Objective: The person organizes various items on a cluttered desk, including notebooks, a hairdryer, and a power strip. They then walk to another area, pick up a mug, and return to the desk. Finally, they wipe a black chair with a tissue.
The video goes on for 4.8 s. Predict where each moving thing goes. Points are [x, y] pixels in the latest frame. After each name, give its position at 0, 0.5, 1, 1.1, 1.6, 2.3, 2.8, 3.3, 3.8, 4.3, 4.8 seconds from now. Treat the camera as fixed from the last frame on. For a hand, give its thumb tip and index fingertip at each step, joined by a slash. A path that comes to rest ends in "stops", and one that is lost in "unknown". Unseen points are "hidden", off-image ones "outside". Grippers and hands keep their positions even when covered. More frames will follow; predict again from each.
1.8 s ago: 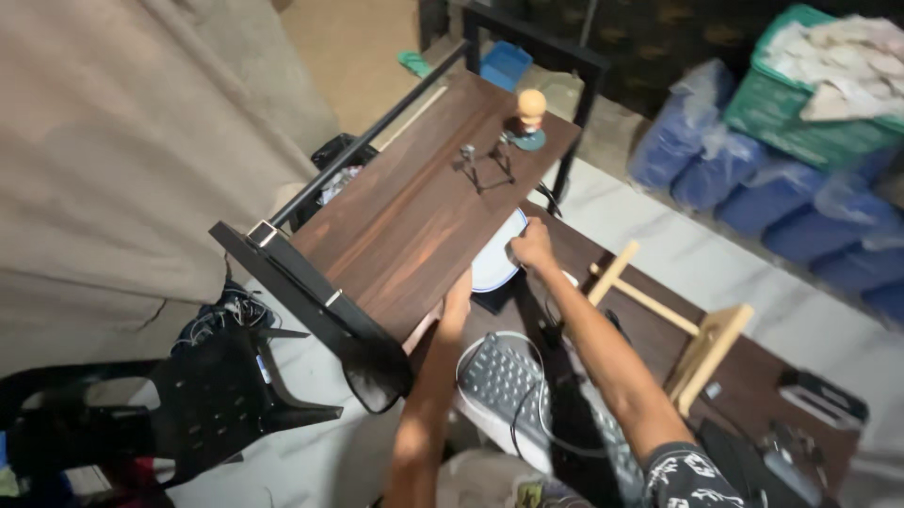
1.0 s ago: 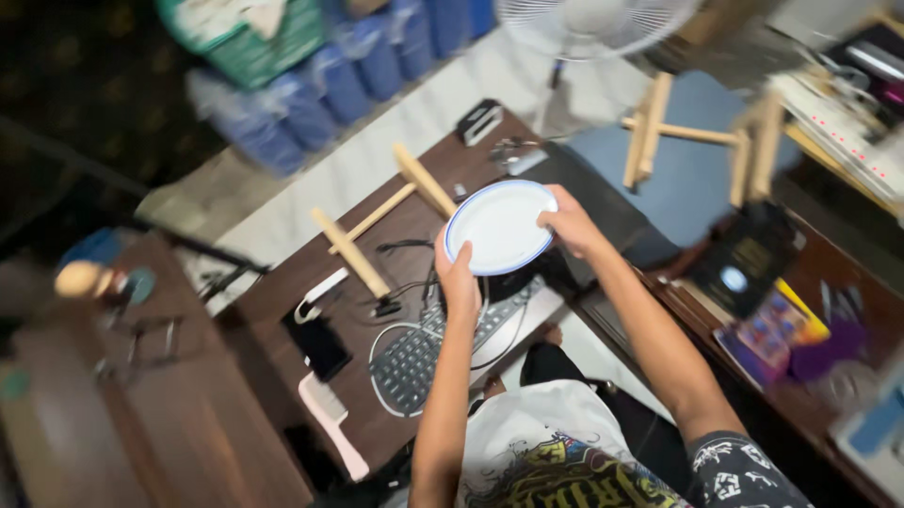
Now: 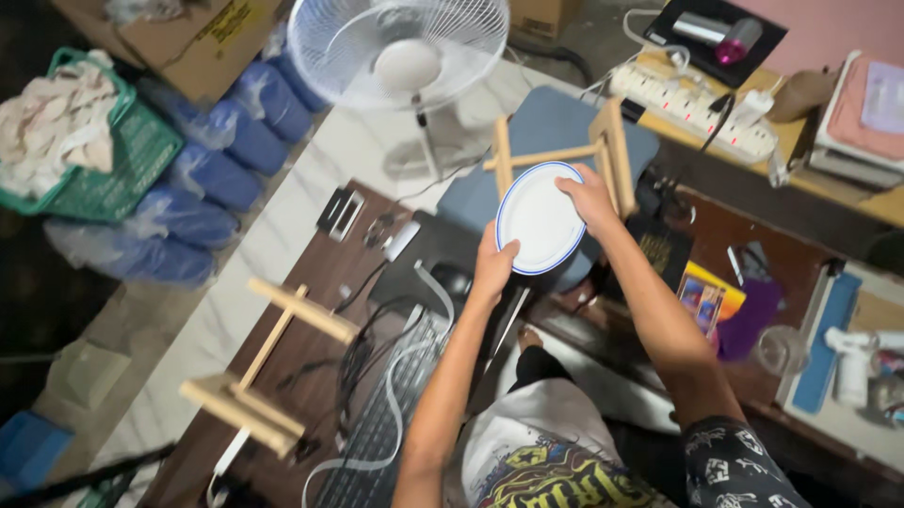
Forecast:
white oval plate with blue rim: [541, 217] [586, 147] [658, 152] [681, 149] [744, 101] [759, 30] [772, 3] outside outside outside hidden
left hand: [516, 244]/[510, 220] [546, 149]/[545, 139] [623, 138]/[623, 128] [644, 131]/[645, 123] [632, 118]/[612, 88] [655, 113]/[591, 98] [644, 104]/[582, 101] [640, 98]/[583, 98] [646, 96]/[587, 93] [697, 71]/[681, 53] [515, 281]/[477, 242]
right hand: [557, 181]/[557, 174] [622, 129]/[617, 121] [696, 148]/[692, 146] [720, 143]/[716, 136] [784, 109]/[780, 108] [786, 52]/[786, 53] [781, 21]/[785, 9] [790, 5]/[787, 10] outside [706, 13]/[699, 6] [430, 225]/[474, 249]

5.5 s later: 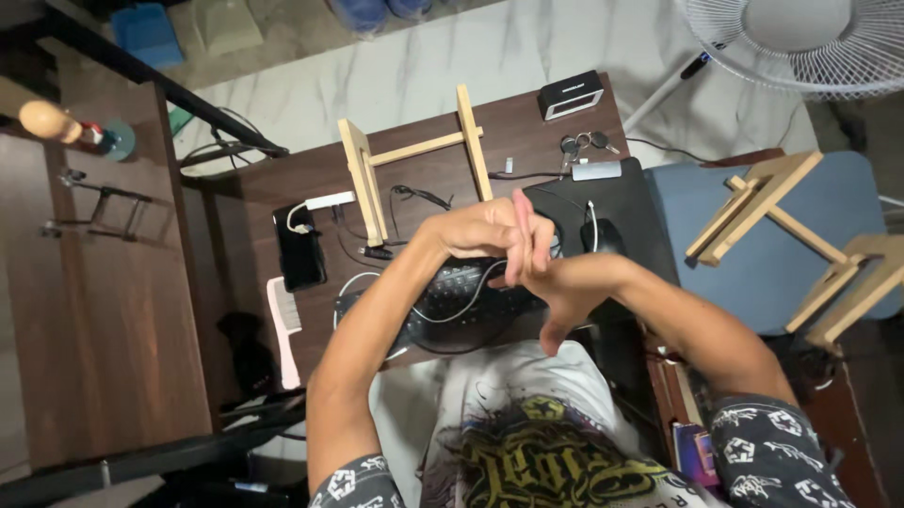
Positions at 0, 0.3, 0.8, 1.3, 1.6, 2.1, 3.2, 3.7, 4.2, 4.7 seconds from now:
tangled black cable: [465, 232] [465, 232] [465, 232] [465, 232] [465, 232] [465, 232] [465, 232] [449, 249] [448, 260] [437, 265]
left hand: [513, 235]/[509, 274] [569, 125]/[576, 101] [468, 138]/[510, 124] [408, 167]/[400, 139] [380, 196]/[348, 174] [385, 197]/[363, 165] [406, 199]/[394, 172] [406, 264]/[404, 253] [319, 263]/[311, 252] [331, 269]/[311, 258]
right hand: [548, 348]/[485, 259] [508, 142]/[495, 110] [461, 142]/[440, 141] [467, 141]/[452, 116] [466, 163]/[479, 120] [480, 158]/[486, 126] [544, 198]/[540, 181] [475, 244]/[467, 234] [456, 256]/[455, 241] [354, 208]/[339, 188]

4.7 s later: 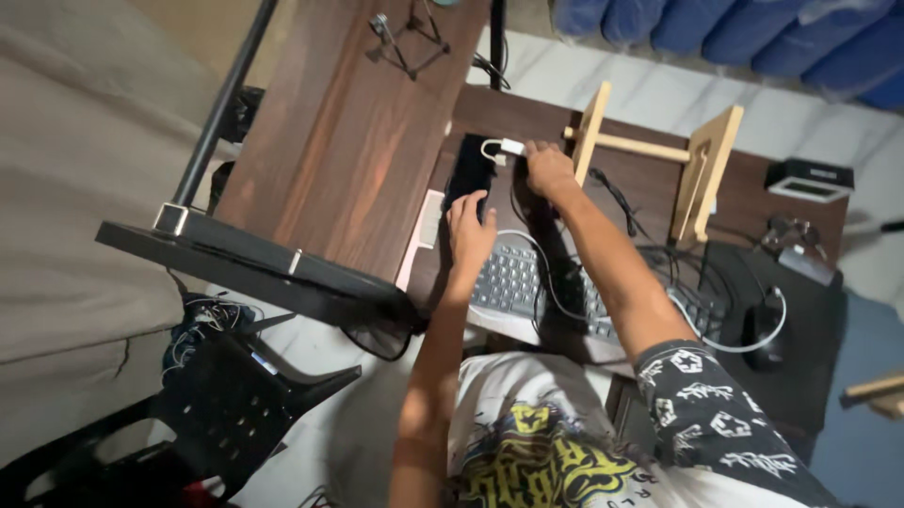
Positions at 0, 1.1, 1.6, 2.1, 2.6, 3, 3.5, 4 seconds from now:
black cloth pouch: hidden hidden hidden hidden [452, 227] [433, 227] [439, 200] [464, 184]
white USB hub: [517, 148] [535, 130] stops
left hand: [492, 212]/[483, 192] [489, 205]/[454, 154] [517, 234]/[506, 207] [381, 322]/[383, 319] [387, 257]/[386, 258] [380, 250]/[379, 252] [336, 233]/[343, 228] [290, 329]/[279, 323]
right hand: [532, 172]/[529, 148] [554, 189]/[553, 169] [511, 227]/[504, 218] [414, 260]/[408, 252] [444, 242]/[440, 206] [425, 228]/[422, 220] [444, 209]/[436, 197] [477, 186]/[465, 178]

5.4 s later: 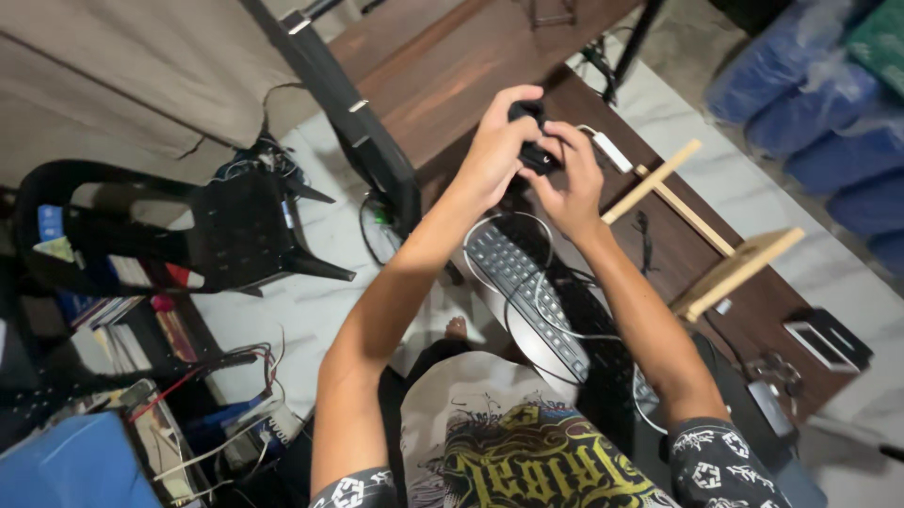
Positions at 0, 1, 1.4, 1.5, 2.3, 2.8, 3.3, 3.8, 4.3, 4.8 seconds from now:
black cloth pouch: [533, 137] [429, 113] [454, 99] [467, 117] [389, 75] stops
pink comb: [443, 172] [443, 172] [443, 172] [443, 172] [471, 181] [484, 168] [480, 65] [450, 47] [448, 56] [448, 56]
right hand: [525, 168]/[540, 135] [413, 104]/[412, 82] [433, 92]/[442, 77] [448, 111]/[450, 102] [553, 226]/[543, 221] [527, 181]/[528, 168] [497, 148]/[499, 105] [464, 93]/[459, 65] [577, 114]/[582, 90] [541, 202]/[549, 189]

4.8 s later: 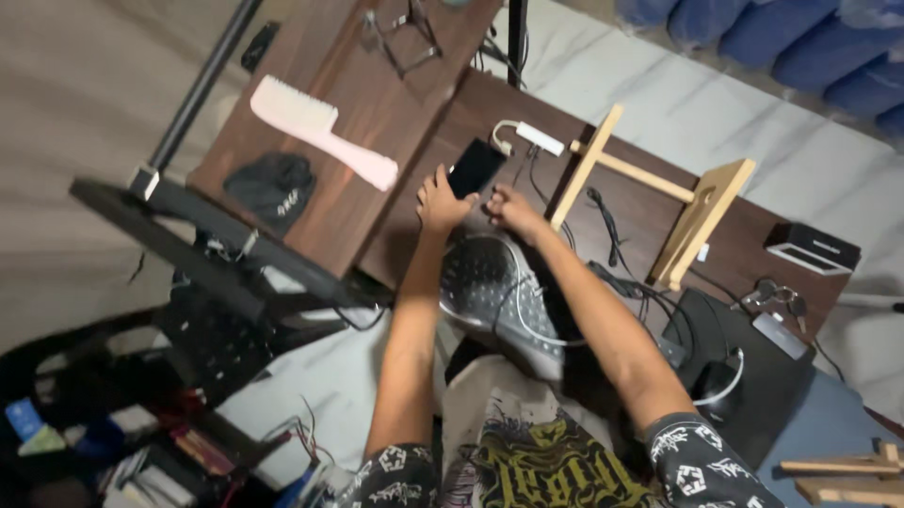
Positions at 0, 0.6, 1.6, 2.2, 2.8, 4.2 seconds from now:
black smartphone: [475, 168] [481, 179] [494, 152] [455, 159] [442, 164] [442, 164]
black and white digital clock: [814, 250] [814, 250] [814, 250] [814, 250] [814, 250] [796, 241]
left hand: [478, 200]/[442, 164] [497, 220]/[450, 175] [474, 187]/[466, 159] [467, 175]/[439, 163] [461, 178]/[445, 145] [708, 251]/[718, 247]
right hand: [491, 203]/[496, 184] [484, 198]/[484, 185] [506, 159]/[500, 136] [461, 183]/[453, 185] [464, 196]/[457, 182] [791, 258]/[808, 226]

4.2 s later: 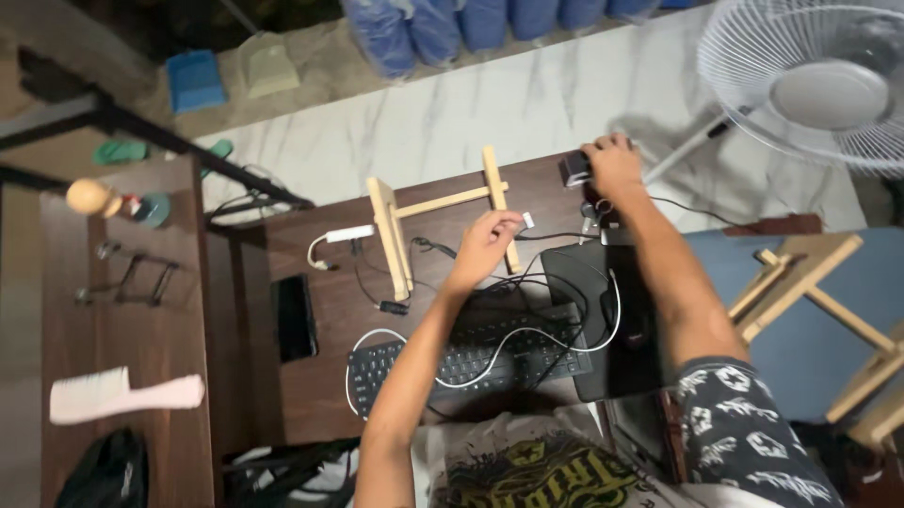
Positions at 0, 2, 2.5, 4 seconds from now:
black and white digital clock: [582, 167] [142, 361] stops
left hand: [517, 231]/[522, 222] [307, 293]/[284, 284] [543, 251]/[544, 244] [678, 266]/[686, 260]
right hand: [596, 177]/[584, 148] [342, 206]/[338, 190] [633, 227]/[635, 211] [639, 272]/[638, 262]

